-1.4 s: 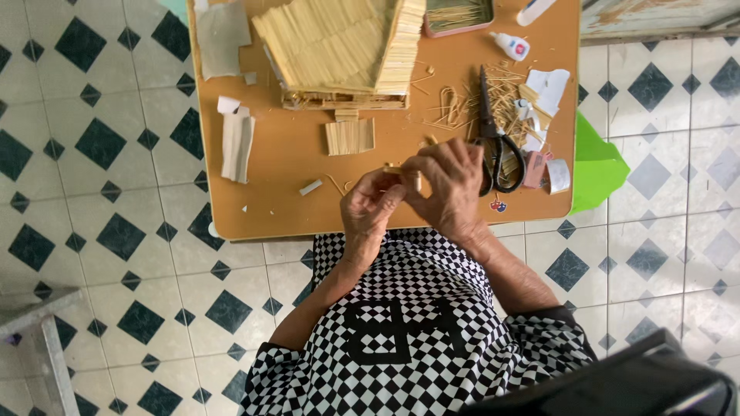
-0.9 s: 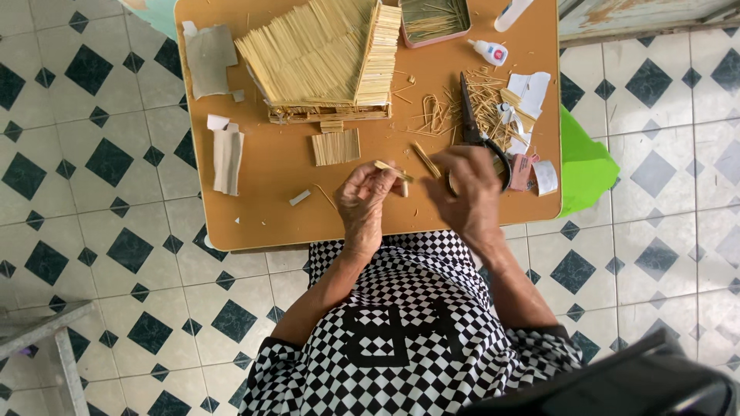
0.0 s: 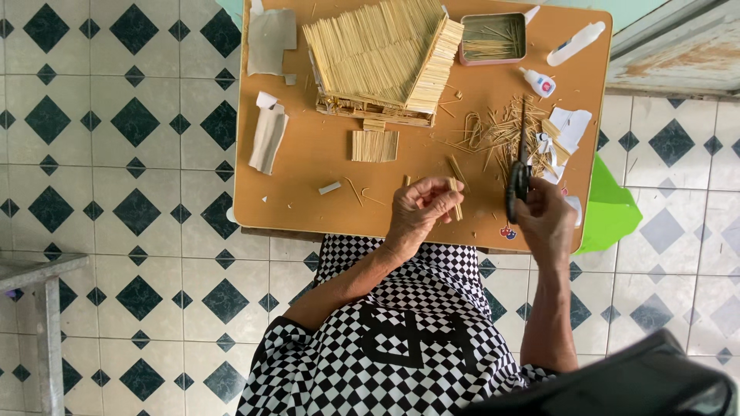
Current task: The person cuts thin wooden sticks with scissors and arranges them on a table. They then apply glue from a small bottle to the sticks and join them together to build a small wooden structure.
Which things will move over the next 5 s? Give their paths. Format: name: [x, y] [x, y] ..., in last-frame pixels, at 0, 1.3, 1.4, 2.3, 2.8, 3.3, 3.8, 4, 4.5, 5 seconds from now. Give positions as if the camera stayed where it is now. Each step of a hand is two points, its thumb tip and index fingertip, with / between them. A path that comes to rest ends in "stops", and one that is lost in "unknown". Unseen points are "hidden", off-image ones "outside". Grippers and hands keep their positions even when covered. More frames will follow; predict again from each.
black scissors: [519, 171] [534, 212] [535, 210] [533, 216] [522, 223] [520, 229] [565, 214] [552, 208] [541, 208] [548, 209]
narrow strip of wooden sticks: [456, 199] hidden hidden hidden hidden [515, 194] [513, 198] [508, 192] [499, 203] [497, 200]
left hand: [461, 196]/[458, 187] [509, 185]/[515, 176] [506, 188]/[512, 179] [513, 197]/[524, 191] [515, 199]/[522, 197] [519, 204]/[522, 202] [526, 202]/[526, 197] [523, 200]/[526, 193] [511, 213]/[516, 200] [509, 209]/[510, 202]
right hand: [513, 204]/[528, 182] [499, 252]/[532, 185] [499, 249]/[532, 185] [499, 236]/[524, 194] [499, 241]/[515, 211] [498, 242]/[506, 222] [511, 217]/[541, 191] [498, 210]/[528, 186] [495, 219]/[508, 192] [490, 219]/[518, 193]

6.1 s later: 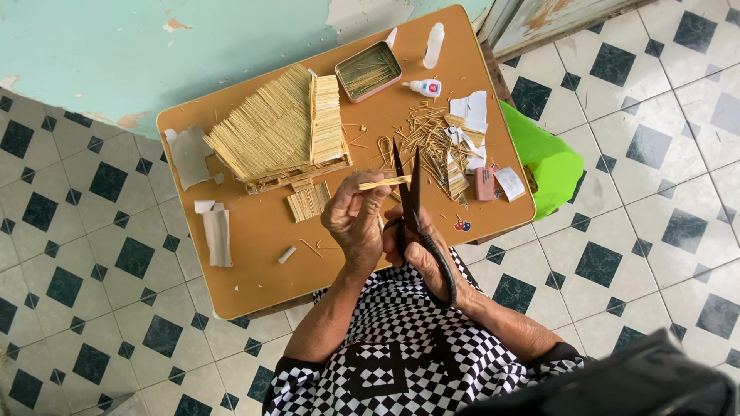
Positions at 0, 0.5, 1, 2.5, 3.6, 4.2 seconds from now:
black scissors: [412, 220] [415, 214] [414, 214] [413, 227] [440, 175] [433, 174]
narrow strip of wooden sticks: [385, 183] [389, 181] [388, 183] [396, 200] [351, 210] [365, 221]
left hand: [387, 185]/[378, 180] [394, 185]/[385, 183] [395, 184]/[389, 181] [402, 200]/[400, 200] [353, 208]/[351, 207] [365, 220]/[363, 215]
right hand: [409, 251]/[387, 213] [410, 243]/[389, 209] [405, 227]/[387, 215] [399, 239]/[392, 242] [450, 197]/[455, 166] [448, 198]/[450, 179]

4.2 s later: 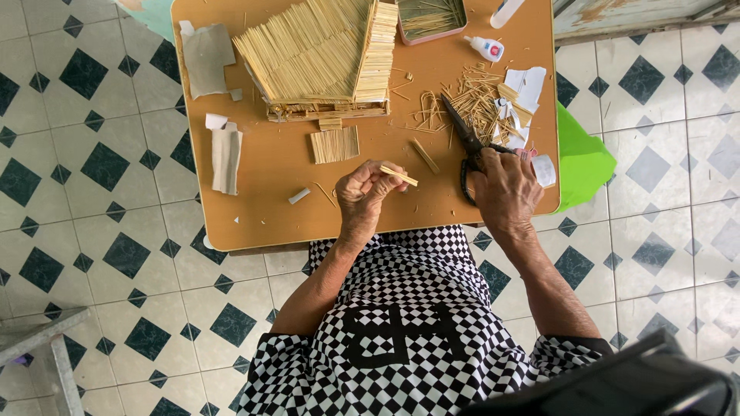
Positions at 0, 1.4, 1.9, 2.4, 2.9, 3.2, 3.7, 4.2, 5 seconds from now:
narrow strip of wooden sticks: [399, 176] [391, 156] [397, 150] [403, 145] [383, 160] stops
left hand: [400, 175]/[398, 169] [372, 177]/[370, 169] [375, 186]/[373, 185] [371, 185]/[370, 183] [362, 181]/[358, 179] [369, 179]/[366, 177] [384, 185]/[368, 186] stops
right hand: [479, 171]/[488, 152] [398, 153]/[397, 152] [404, 160]/[408, 160] [413, 146]/[418, 145] [391, 160]/[397, 156] [392, 163]/[398, 159] stops

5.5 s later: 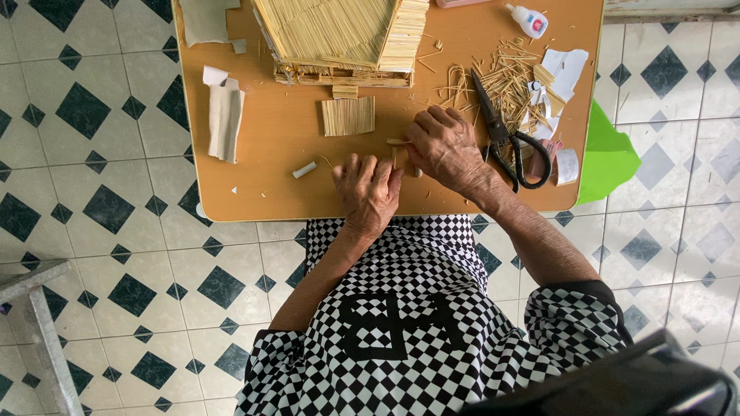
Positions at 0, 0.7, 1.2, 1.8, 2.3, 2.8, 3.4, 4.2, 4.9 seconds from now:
narrow strip of wooden sticks: [401, 142] [398, 147] [400, 145] [400, 149] [403, 148] [411, 150] [419, 151] stops
left hand: [402, 166]/[389, 166] [404, 166]/[389, 164] [403, 167]/[389, 164] [403, 166]/[389, 164] [403, 172]/[388, 159] [390, 160]/[400, 152] [407, 147]/[404, 151] [407, 148]/[404, 150] [402, 152]/[404, 148]
right hand: [406, 142]/[415, 138] [405, 146]/[414, 143] [407, 143]/[416, 142] [405, 151]/[412, 146] [418, 141]/[421, 142] [436, 169]/[435, 152] [418, 181]/[432, 156] [413, 171]/[431, 150] [412, 174]/[432, 150]

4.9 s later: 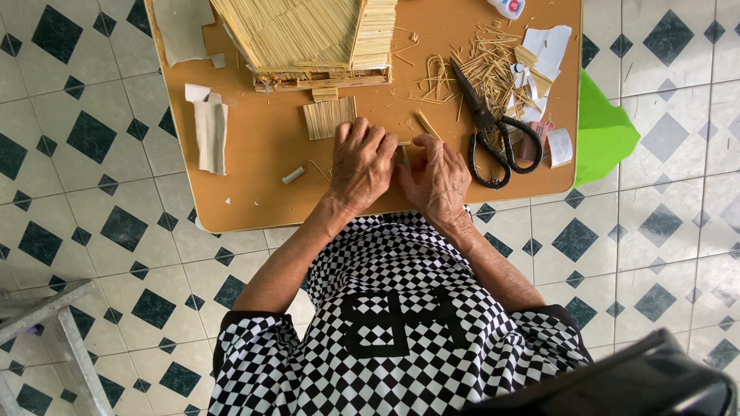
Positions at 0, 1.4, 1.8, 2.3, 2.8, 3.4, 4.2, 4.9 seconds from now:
narrow strip of wooden sticks: [405, 142] [385, 138] [383, 138] [382, 138] [388, 138] stops
left hand: [388, 147]/[390, 143] [365, 150]/[373, 146] [365, 153]/[375, 154] [366, 148]/[378, 148] [369, 146]/[375, 146] [360, 144]/[374, 142] [373, 187]/[374, 175] [371, 185]/[373, 178]
right hand: [401, 168]/[417, 142] [391, 135]/[403, 128] [389, 136]/[402, 130] [394, 130]/[406, 128] [398, 131]/[409, 126] [399, 129]/[411, 126] [538, 2]/outside [524, 10]/outside

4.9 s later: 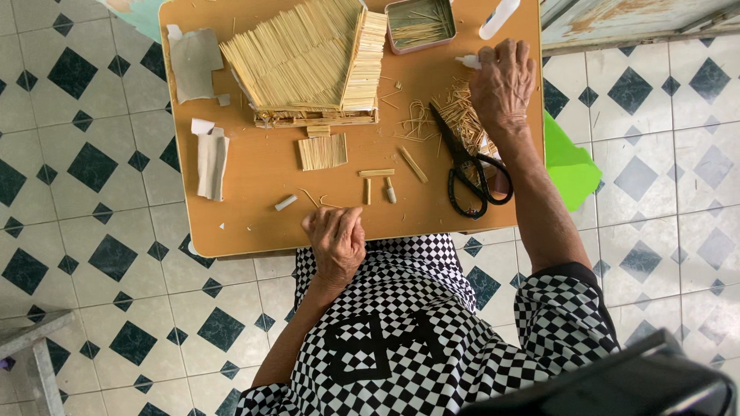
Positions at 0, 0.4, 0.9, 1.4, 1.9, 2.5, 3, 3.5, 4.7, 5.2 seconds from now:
small white glue bottle: [475, 61] [477, 62] [428, 155] [390, 195] [416, 174] [389, 171] [381, 170] [382, 161] [376, 164] [374, 165]
left hand: [357, 214]/[360, 208] [356, 217]/[359, 212] [398, 200]/[384, 172] [404, 207]/[382, 190] [381, 201]/[360, 173] [346, 201]/[348, 197] [375, 169]/[368, 176] [355, 200]/[361, 196] [373, 204]/[374, 197] [364, 205]/[375, 200]
right hand: [492, 68]/[489, 57] [492, 61]/[491, 58] [432, 164]/[424, 149] [392, 193]/[388, 175] [425, 176]/[424, 168] [393, 167]/[392, 166] [374, 163]/[377, 163] [379, 154]/[382, 155] [366, 168]/[369, 158] [364, 171]/[366, 160]

